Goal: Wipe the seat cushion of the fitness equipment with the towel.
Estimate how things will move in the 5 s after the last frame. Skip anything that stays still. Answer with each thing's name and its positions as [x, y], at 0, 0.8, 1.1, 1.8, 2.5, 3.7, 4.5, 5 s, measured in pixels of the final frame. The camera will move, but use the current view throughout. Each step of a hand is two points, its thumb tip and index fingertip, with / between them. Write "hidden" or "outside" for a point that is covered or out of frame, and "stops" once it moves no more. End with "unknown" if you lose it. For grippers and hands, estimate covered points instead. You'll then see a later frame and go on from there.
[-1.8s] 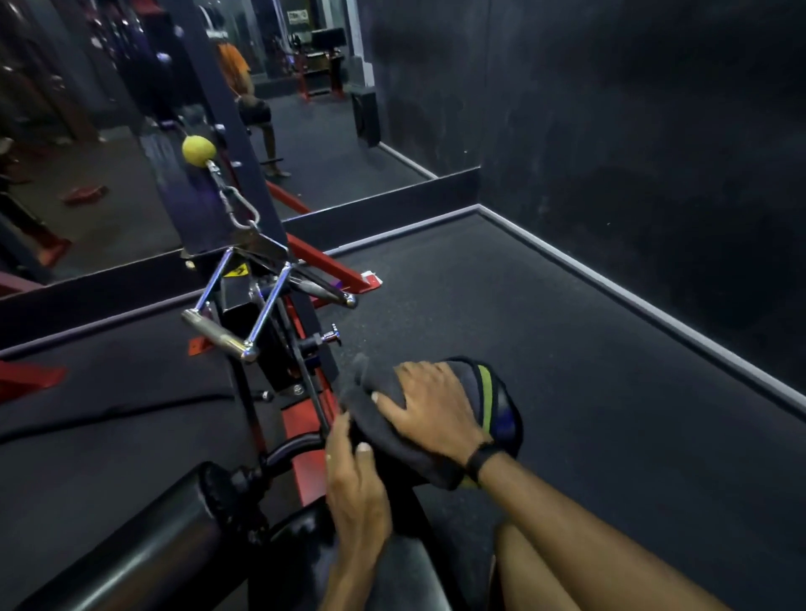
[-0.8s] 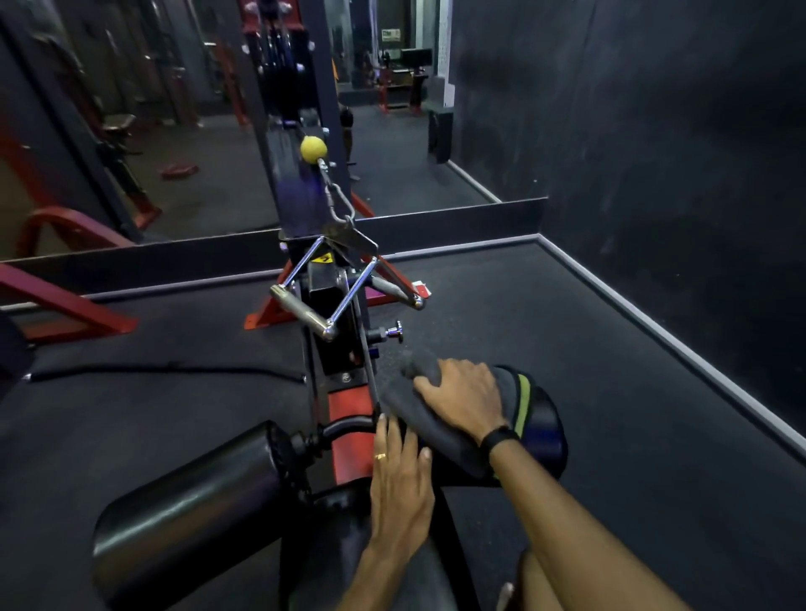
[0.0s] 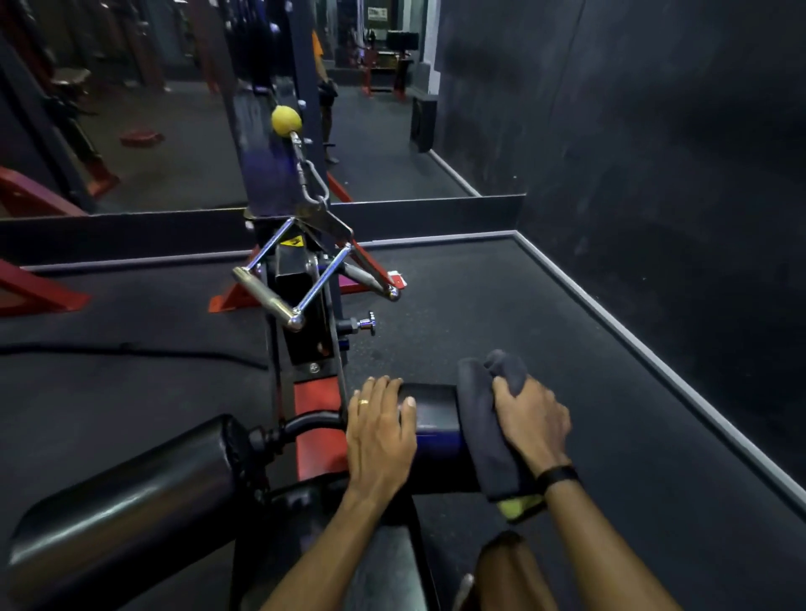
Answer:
dark gray towel with green stripe: [501, 428] [490, 456] [505, 424] [502, 447] [459, 435] [503, 436] [357, 598] [357, 593]
left hand: [405, 400]/[397, 388] [414, 375]/[398, 365] [407, 394]/[392, 379] [411, 371]/[402, 377] [364, 366]/[360, 372] [342, 468]/[329, 435] outside/[245, 596] outside/[242, 605]
right hand: [500, 378]/[508, 392] [471, 464]/[496, 414] [501, 372]/[512, 386] [499, 410]/[502, 404] [425, 432]/[424, 398] [478, 397]/[492, 403] [306, 604]/[324, 537] [308, 606]/[327, 537]

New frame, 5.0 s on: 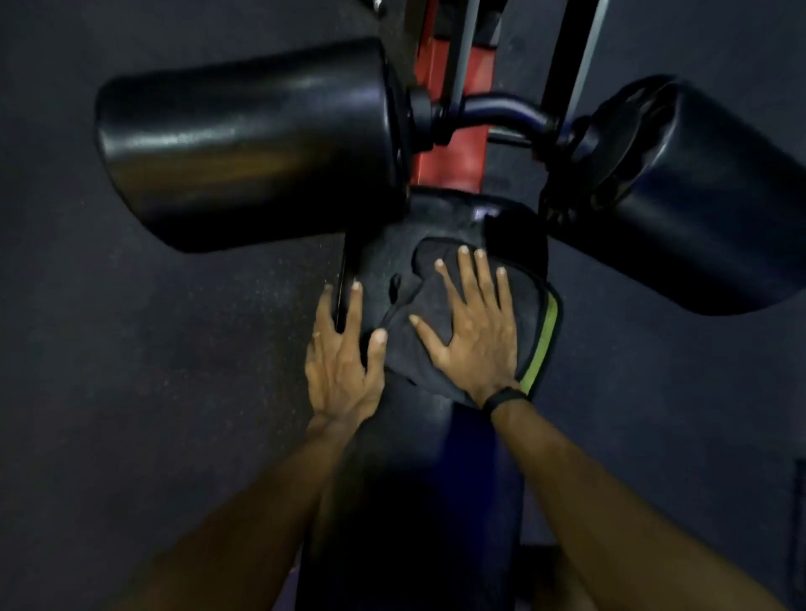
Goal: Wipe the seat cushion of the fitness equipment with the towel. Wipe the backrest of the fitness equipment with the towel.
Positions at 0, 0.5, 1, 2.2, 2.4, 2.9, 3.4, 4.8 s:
dark gray towel with green stripe: [469, 321] [465, 376] outside hidden hidden hidden hidden hidden
left hand: [378, 322]/[354, 284] [394, 429]/[375, 417] outside unknown
right hand: [418, 311]/[448, 259] [500, 407]/[543, 396] outside unknown

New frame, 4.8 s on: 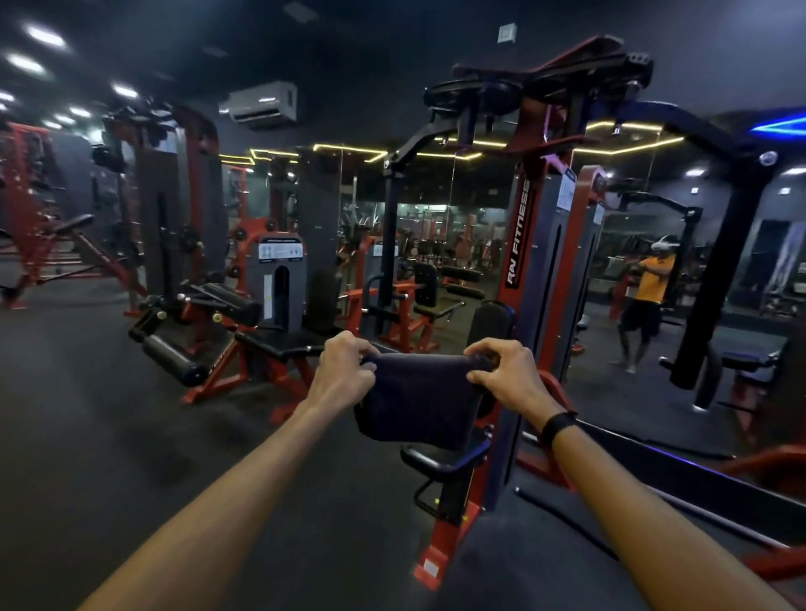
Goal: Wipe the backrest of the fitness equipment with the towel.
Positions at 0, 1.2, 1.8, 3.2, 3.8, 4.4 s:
dark gray towel with green stripe: [422, 397] [426, 327] [448, 313] [487, 308] stops
left hand: [371, 365]/[379, 357] [405, 303]/[410, 301] [432, 291]/[438, 289] [481, 299]/[485, 297] [487, 287]/[490, 285] [480, 284]/[486, 284]
right hand: [468, 380]/[465, 358] [458, 309]/[462, 303] [478, 296]/[479, 289] [477, 293]/[494, 292] [490, 292]/[503, 299] [488, 295]/[498, 299]

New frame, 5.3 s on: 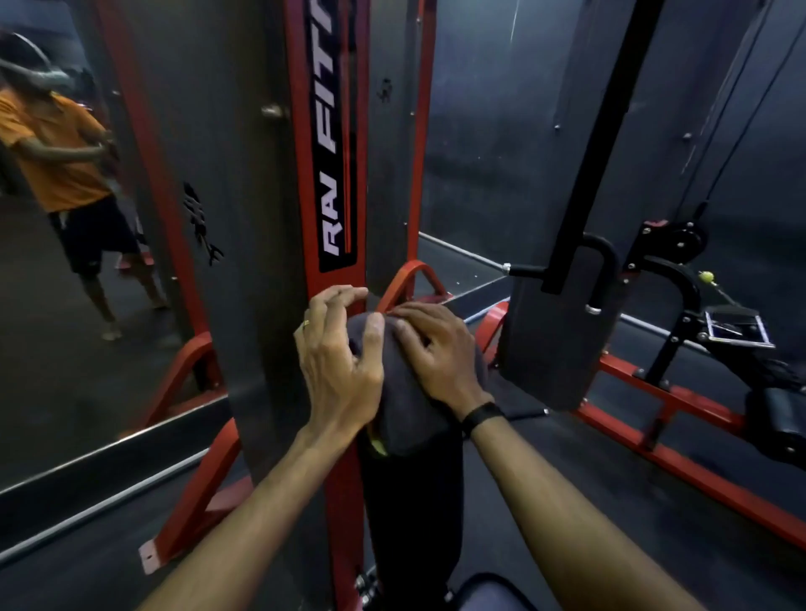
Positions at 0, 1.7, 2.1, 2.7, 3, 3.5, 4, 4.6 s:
dark gray towel with green stripe: [419, 380] [456, 455] [444, 364] [420, 371] [393, 409] [405, 526] [402, 575] [401, 451]
left hand: [373, 316]/[367, 295] [470, 342]/[425, 296] [424, 284]/[355, 264] [289, 376]/[284, 356] [257, 506]/[248, 482] outside outside [366, 543]/[309, 516]
right hand: [395, 321]/[391, 319] [481, 410]/[448, 411] [445, 316]/[425, 312] [352, 386]/[355, 347] [335, 488]/[355, 440] outside/[384, 563] outside/[397, 585] [378, 499]/[373, 469]

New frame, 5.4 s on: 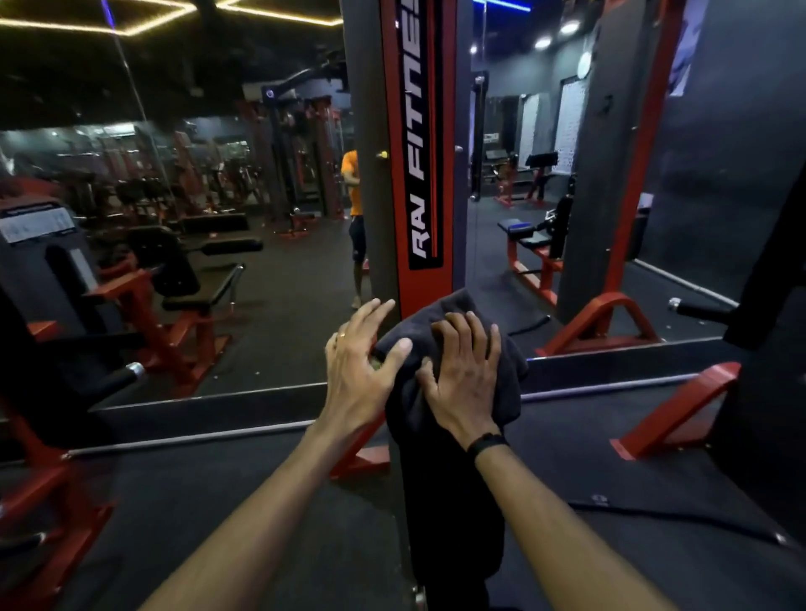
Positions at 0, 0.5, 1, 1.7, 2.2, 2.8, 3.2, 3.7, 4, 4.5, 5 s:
dark gray towel with green stripe: [453, 365] [421, 392] [412, 429] [466, 489] [451, 486] [471, 462] [440, 504] [441, 509] [454, 580] [488, 450] [448, 399]
left hand: [404, 337]/[390, 302] [416, 325]/[429, 301] [452, 309]/[475, 289] [477, 363]/[497, 330] [475, 353]/[495, 327] [470, 367]/[495, 343] [469, 366]/[486, 348] [468, 370]/[481, 355] [469, 367]/[480, 355] [460, 341]/[485, 322] [449, 321]/[480, 308]
right hand: [423, 365]/[441, 327] [389, 367]/[450, 348] [419, 395]/[472, 399] [485, 457]/[525, 459] [449, 435]/[505, 453] [479, 412]/[518, 433] [467, 468]/[494, 507] [469, 477]/[492, 513] [503, 551]/[499, 575] [509, 406]/[529, 430] [434, 345]/[485, 346]

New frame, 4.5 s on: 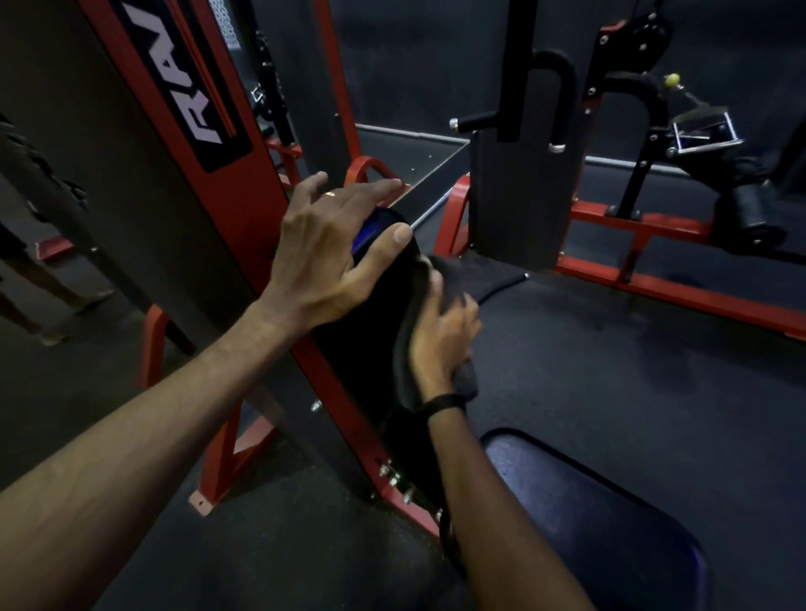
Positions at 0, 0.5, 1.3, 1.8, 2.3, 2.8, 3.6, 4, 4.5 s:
dark gray towel with green stripe: [435, 334] [401, 307] [516, 456] [626, 512] outside [617, 526] [537, 468] [661, 535] [680, 541]
left hand: [400, 218]/[394, 184] [379, 193]/[379, 167] [500, 379]/[465, 320] [608, 497]/[543, 443] [679, 608]/[596, 553] [587, 607]/outside outside outside outside
right hand: [438, 277]/[450, 290] [353, 249]/[397, 221] [494, 417]/[501, 399] [615, 482]/[598, 425] outside [603, 564]/[575, 518] [525, 489]/[506, 461] [651, 562]/[609, 511] [665, 547]/[631, 491]

